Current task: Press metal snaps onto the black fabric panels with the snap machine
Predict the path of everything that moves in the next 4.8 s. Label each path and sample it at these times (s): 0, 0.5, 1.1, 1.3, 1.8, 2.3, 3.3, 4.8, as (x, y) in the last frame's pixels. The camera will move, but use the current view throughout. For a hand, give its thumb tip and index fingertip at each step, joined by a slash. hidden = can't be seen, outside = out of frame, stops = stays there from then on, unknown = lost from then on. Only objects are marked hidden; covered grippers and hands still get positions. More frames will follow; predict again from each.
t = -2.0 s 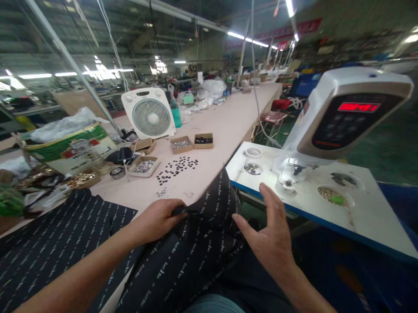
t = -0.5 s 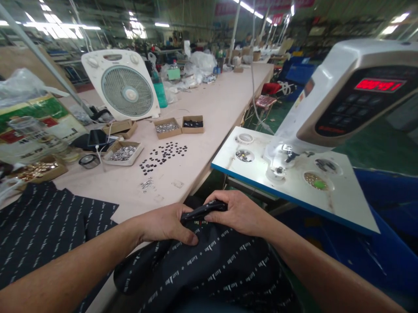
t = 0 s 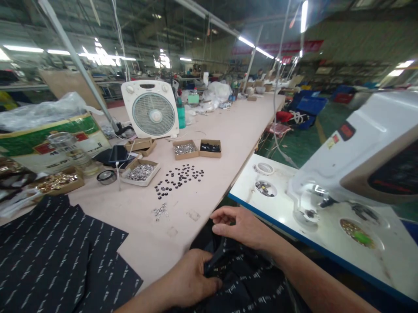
black printed fabric panel: (245, 278) (240, 259) (239, 294) outside outside outside outside outside
small black snap cap: hidden (200, 177) (206, 208) (223, 262) outside outside hidden hidden
left hand: (216, 287)/(209, 283) (218, 285)/(215, 275) (210, 280)/(213, 275) (212, 297)/(223, 289) outside outside outside outside/(244, 308)
right hand: (213, 230)/(211, 222) (201, 180)/(200, 181) (208, 210)/(207, 210) (227, 270)/(223, 261) outside outside/(242, 307) outside/(242, 309) (240, 293)/(234, 280)

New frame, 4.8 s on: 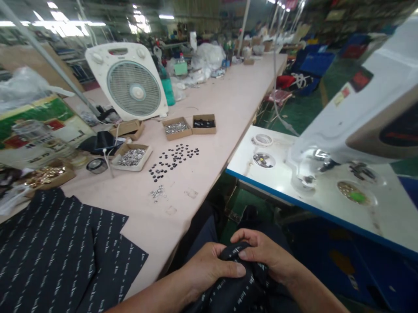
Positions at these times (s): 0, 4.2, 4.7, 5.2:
black printed fabric panel: (235, 283) hidden hidden (293, 249)
right hand: (239, 256)/(234, 245) (326, 173)/(337, 175) (328, 173)/(335, 172) (339, 171)/(337, 174)

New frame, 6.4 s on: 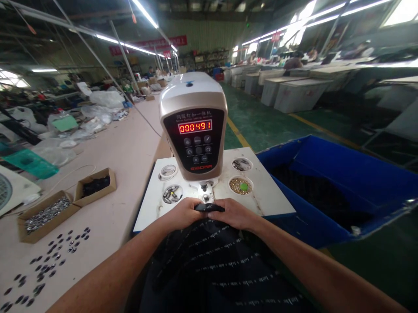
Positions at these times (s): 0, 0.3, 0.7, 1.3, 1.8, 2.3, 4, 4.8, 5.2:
black printed fabric panel: (212, 261) (212, 250) (214, 237) (218, 238) (217, 234) (218, 238) hidden hidden hidden
left hand: (208, 215)/(202, 217) (207, 213)/(203, 215) (206, 200)/(204, 202) (207, 196)/(205, 198) (208, 196)/(203, 198) (204, 195)/(201, 197) unknown
right hand: (209, 215)/(212, 217) (210, 213)/(211, 215) (207, 195)/(210, 201) (206, 192)/(210, 196) (207, 191)/(211, 196) (209, 191)/(210, 191) unknown

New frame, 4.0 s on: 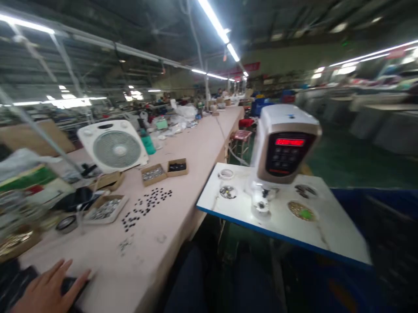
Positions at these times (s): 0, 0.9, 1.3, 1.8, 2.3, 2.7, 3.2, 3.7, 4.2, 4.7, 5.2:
black printed fabric panel: (23, 287) (23, 287) outside outside outside outside outside (161, 310) (168, 294) outside outside
small black snap cap: hidden hidden hidden hidden hidden hidden hidden hidden (132, 222) (135, 260) outside

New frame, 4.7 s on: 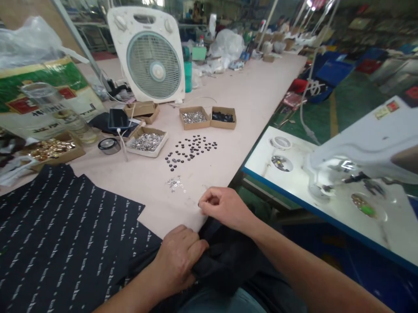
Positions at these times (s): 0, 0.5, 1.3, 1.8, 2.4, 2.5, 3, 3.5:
black printed fabric panel: (225, 261) outside outside (239, 308) (242, 299) (243, 299) (245, 300) (260, 286)
small black snap cap: (199, 205) (245, 277) (257, 295) hidden hidden hidden hidden hidden
left hand: (200, 257)/(208, 251) (235, 303)/(243, 292) (245, 309)/(253, 302) (238, 295)/(241, 291) (243, 299)/(236, 292) (246, 299)/(239, 294) (253, 298)/(243, 290) (264, 304)/(250, 294)
right hand: (202, 204)/(200, 206) (251, 283)/(246, 275) (269, 303)/(252, 295) outside/(245, 277) (255, 293)/(238, 260) (256, 294)/(239, 260) (258, 287)/(246, 265) (267, 241)/(252, 235)

